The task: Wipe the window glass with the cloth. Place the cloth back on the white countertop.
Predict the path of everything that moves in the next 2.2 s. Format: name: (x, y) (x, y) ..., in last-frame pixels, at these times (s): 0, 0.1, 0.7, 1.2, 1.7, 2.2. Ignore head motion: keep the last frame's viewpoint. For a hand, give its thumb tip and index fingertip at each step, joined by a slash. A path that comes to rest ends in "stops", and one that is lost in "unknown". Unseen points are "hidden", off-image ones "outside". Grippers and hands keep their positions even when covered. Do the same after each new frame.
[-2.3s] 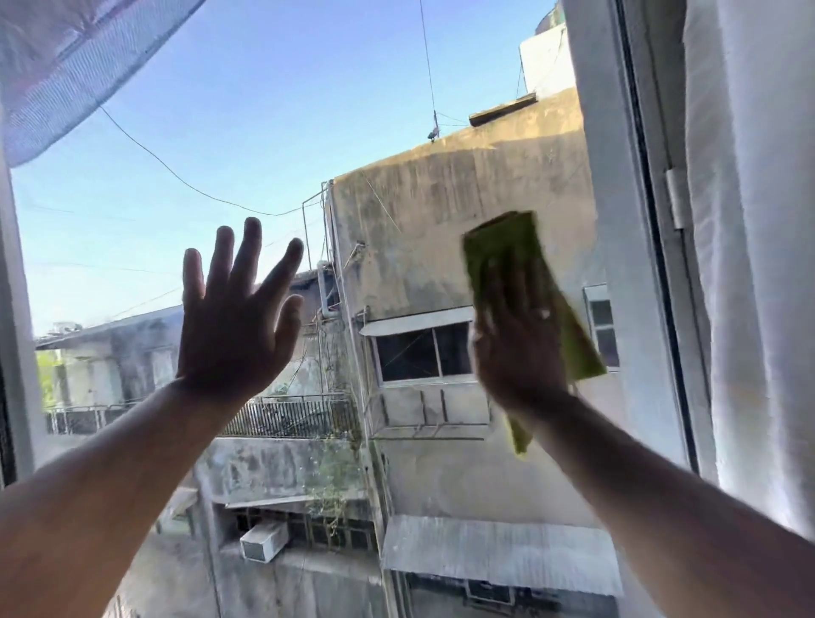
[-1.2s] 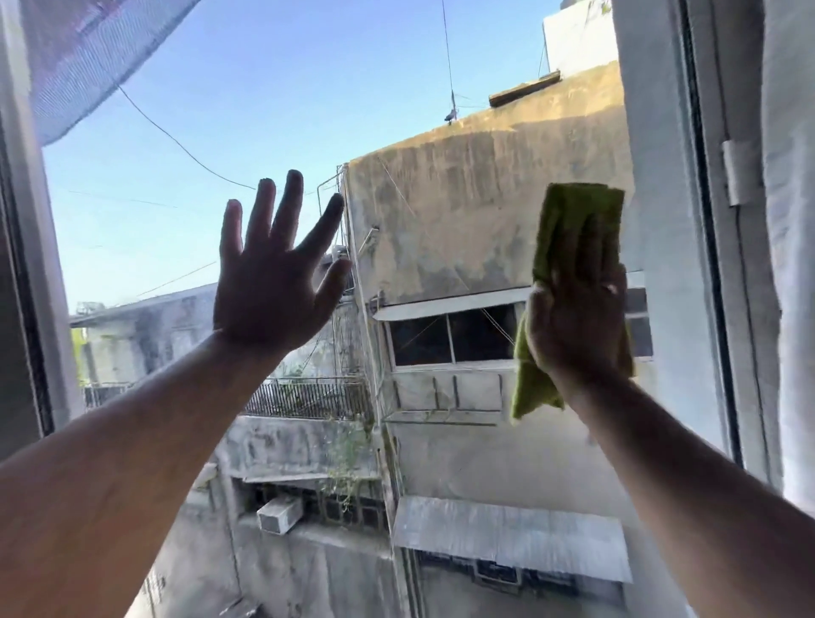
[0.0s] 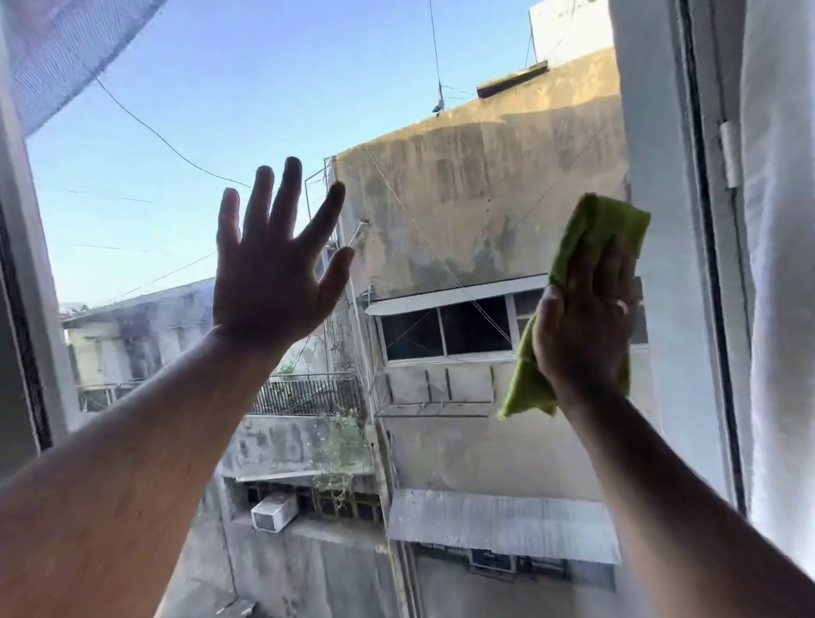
folded green cloth: (585, 306) (465, 370) (463, 280) (514, 284) (398, 470) outside
left hand: (345, 246)/(330, 186) (343, 247)/(328, 187) (294, 244)/(280, 183) (298, 247)/(278, 189) (345, 451)/(308, 437) outside
right hand: (551, 294)/(593, 238) (439, 381)/(435, 304) (439, 302)/(411, 230) (494, 311)/(467, 241) (402, 496)/(394, 398) outside

